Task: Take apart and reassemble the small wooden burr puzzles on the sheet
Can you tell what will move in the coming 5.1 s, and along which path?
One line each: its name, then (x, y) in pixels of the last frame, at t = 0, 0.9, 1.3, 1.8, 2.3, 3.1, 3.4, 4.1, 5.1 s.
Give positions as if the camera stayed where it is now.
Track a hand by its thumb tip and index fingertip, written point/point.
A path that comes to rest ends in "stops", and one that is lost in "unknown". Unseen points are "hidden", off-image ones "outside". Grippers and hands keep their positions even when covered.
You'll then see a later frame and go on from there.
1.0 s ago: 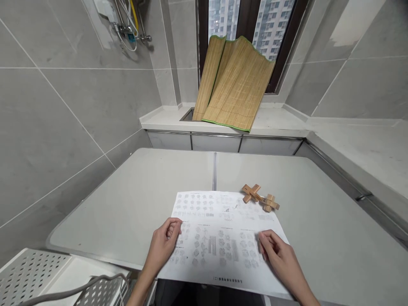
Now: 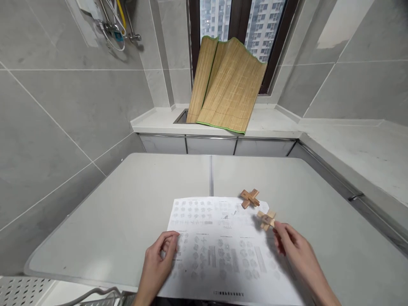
small light wooden burr puzzle: (267, 220) (214, 236) (212, 237) (212, 232) (196, 238) (201, 234) (196, 223) (182, 209) (182, 209)
left hand: (180, 236)/(180, 239) (227, 254)/(217, 226) (226, 256)/(216, 232) (209, 245)/(205, 224) (190, 240)/(191, 239) (211, 255)/(201, 220) (206, 232)/(199, 210) (193, 230)/(190, 216) (198, 257)/(198, 260)
right hand: (274, 223)/(276, 242) (219, 242)/(217, 242) (219, 240)/(216, 238) (221, 237)/(217, 233) (205, 260)/(202, 260) (235, 251)/(233, 252) (261, 255)/(259, 257) (260, 254)/(260, 257) (260, 251)/(259, 255)

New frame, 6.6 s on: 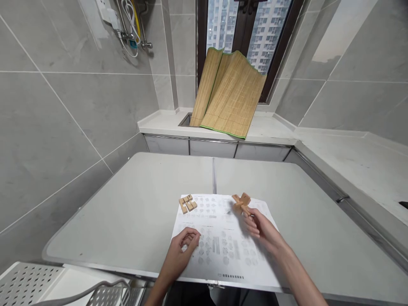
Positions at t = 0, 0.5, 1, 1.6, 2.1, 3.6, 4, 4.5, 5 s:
darker flat-slat wooden burr puzzle: (241, 202) (225, 240) (222, 240) (222, 231) (222, 230) (210, 237) (199, 250) (198, 248) (194, 234)
left hand: (199, 236)/(200, 238) (232, 271)/(228, 224) (230, 267)/(223, 223) (230, 256)/(224, 220) (225, 247)/(218, 234) (200, 228)/(202, 237) (193, 240)/(195, 250) (184, 238)/(188, 249) (173, 220)/(171, 235)
right hand: (246, 207)/(251, 216) (233, 238)/(241, 259) (232, 237)/(238, 258) (231, 233)/(231, 254) (231, 230)/(230, 253) (220, 237)/(219, 260) (212, 256)/(200, 243) (204, 249)/(201, 243) (215, 243)/(213, 242)

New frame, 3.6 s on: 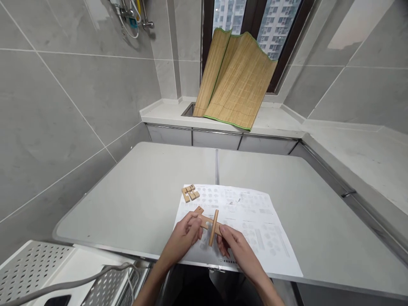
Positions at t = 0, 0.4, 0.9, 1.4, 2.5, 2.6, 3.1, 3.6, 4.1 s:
darker flat-slat wooden burr puzzle: (211, 225) (202, 236) (201, 234) (196, 222) (194, 220) (194, 220) (195, 221) (195, 218) (192, 218)
left hand: (201, 216)/(203, 225) (195, 227)/(196, 236) (185, 225)/(189, 235) (174, 208)/(172, 222) (190, 207)/(183, 212) (189, 207)/(184, 212) (196, 231)/(193, 217) (193, 230)/(192, 211) (184, 223)/(180, 211)
right hand: (221, 225)/(220, 246) (213, 242)/(202, 230) (205, 235)/(202, 230) (216, 230)/(214, 230) (201, 221)/(203, 214) (201, 222)/(203, 214) (204, 227)/(206, 216) (258, 227)/(258, 224) (264, 228)/(261, 228)

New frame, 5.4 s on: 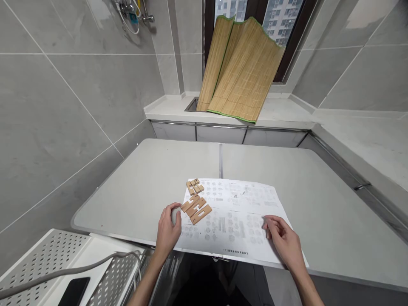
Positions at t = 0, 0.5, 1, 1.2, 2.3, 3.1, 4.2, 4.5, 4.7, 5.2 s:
small light wooden burr puzzle: (194, 187) (194, 187) (194, 187) (194, 187) (195, 186) (209, 192) (239, 222) (239, 223) (241, 222) (239, 226)
left hand: (179, 212)/(180, 206) (179, 212)/(179, 206) (179, 211)/(179, 205) (179, 211)/(179, 205) (202, 190)/(195, 178) (218, 197)/(212, 182) (247, 240)/(235, 211) (245, 238)/(235, 210) (245, 238)/(234, 210) (246, 244)/(237, 213)
right hand: (267, 220)/(265, 219) (267, 222)/(266, 222) (268, 221)/(265, 222) (268, 221)/(265, 222) (267, 220)/(263, 221) (266, 218)/(263, 220) (257, 223)/(254, 221) (247, 231)/(248, 225) (251, 228)/(252, 226) (251, 226)/(246, 225)

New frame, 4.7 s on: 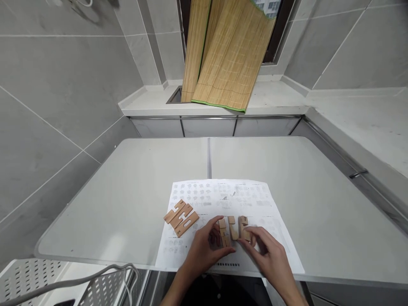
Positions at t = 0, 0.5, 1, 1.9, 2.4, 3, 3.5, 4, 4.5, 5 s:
small light wooden burr puzzle: (233, 229) (229, 235) (230, 238) (224, 227) (227, 233) (228, 242) (228, 243) (228, 245) (258, 203) (264, 191)
left hand: (236, 252)/(224, 218) (237, 259)/(227, 221) (240, 273)/(232, 228) (218, 229)/(219, 216) (223, 234)/(224, 220) (241, 271)/(232, 227) (240, 271)/(231, 229) (240, 270)/(236, 232) (232, 257)/(230, 227) (231, 255)/(233, 236)
right hand: (242, 240)/(243, 235) (242, 240)/(237, 236) (241, 239)/(237, 236) (234, 237)/(235, 231) (243, 246)/(236, 236) (241, 249)/(236, 241) (243, 246)/(235, 238) (239, 241)/(238, 257) (268, 204)/(268, 211) (275, 195)/(278, 200)

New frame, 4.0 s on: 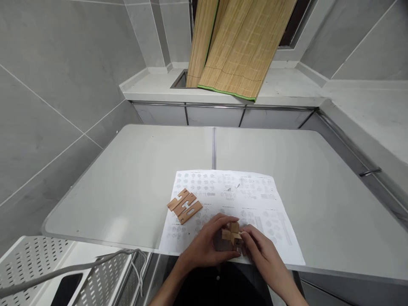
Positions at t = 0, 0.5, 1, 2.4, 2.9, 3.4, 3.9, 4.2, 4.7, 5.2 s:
small light wooden burr puzzle: (232, 234) (262, 195) (269, 184) stops
darker flat-slat wooden burr puzzle: (185, 207) (185, 207) (185, 207) (188, 207) (187, 207) (199, 209) (231, 214) (230, 215) (230, 217) (234, 214)
left hand: (242, 258)/(240, 222) (234, 245)/(233, 217) (233, 244)/(236, 225) (185, 219)/(180, 203) (187, 218)/(176, 200) (198, 221)/(191, 203) (232, 230)/(223, 205) (215, 212)/(215, 206) (213, 212)/(216, 212) (214, 214)/(214, 216)
right hand: (243, 231)/(240, 245) (273, 197)/(272, 203) (280, 188)/(282, 193) (262, 218)/(261, 224) (262, 218)/(261, 223) (262, 218)/(260, 223) (261, 217)/(259, 221) (245, 227)/(244, 217) (238, 232)/(235, 221) (246, 224)/(245, 230)

